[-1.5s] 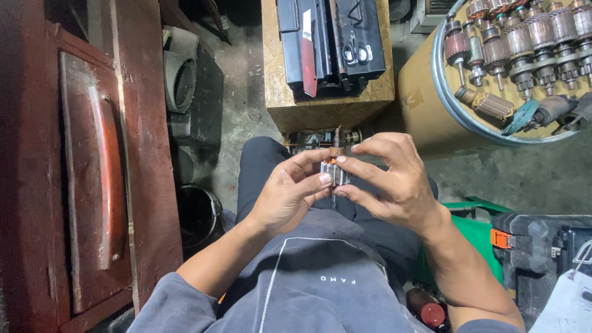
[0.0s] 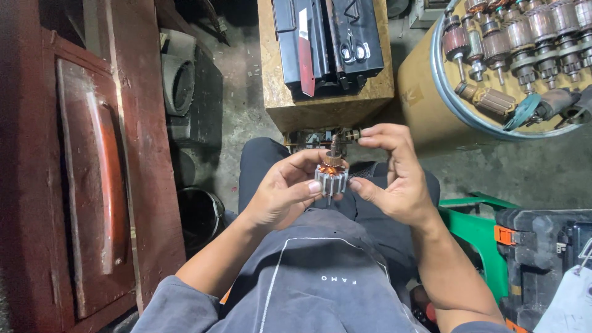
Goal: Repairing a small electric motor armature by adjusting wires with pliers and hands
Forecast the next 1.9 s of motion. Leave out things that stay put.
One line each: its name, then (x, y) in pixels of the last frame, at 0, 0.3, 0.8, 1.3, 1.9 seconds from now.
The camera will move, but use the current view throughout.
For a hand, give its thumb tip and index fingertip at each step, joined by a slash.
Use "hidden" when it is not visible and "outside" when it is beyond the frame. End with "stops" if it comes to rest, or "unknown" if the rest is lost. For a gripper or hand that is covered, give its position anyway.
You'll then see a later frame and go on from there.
small copper-wound motor armature: (331, 176) (329, 177) (331, 178) (329, 181) (319, 183)
left hand: (321, 188)/(334, 156) (314, 184)/(332, 157) (324, 189)/(335, 160) (319, 194)/(334, 165) (307, 191)/(329, 166)
right hand: (350, 179)/(363, 142) (351, 173)/(353, 160) (352, 168)/(350, 161) (353, 170)/(362, 175) (351, 176)/(359, 180)

